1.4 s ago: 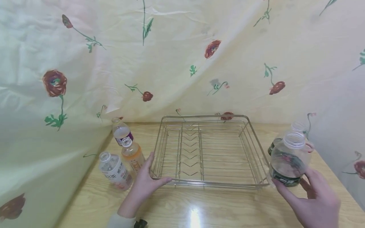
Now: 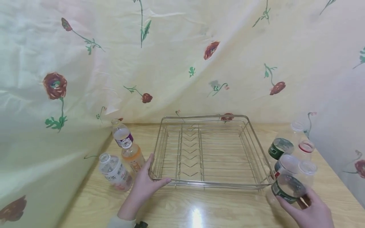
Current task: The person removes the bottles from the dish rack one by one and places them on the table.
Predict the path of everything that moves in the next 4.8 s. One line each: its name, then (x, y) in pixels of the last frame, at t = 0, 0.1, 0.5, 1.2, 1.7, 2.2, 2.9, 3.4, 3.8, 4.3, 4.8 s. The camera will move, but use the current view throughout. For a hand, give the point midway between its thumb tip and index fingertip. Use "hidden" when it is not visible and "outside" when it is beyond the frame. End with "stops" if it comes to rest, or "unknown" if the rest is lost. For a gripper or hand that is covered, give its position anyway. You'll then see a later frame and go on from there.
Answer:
right hand: (289, 190) (289, 190) (291, 191) (305, 185) (315, 181) (319, 178) (327, 173) (331, 170) (333, 164) (321, 160) (283, 160)

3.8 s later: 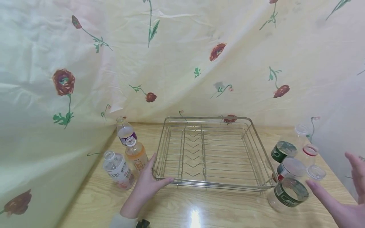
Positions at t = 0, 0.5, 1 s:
right hand: (337, 168) (325, 163) (288, 162)

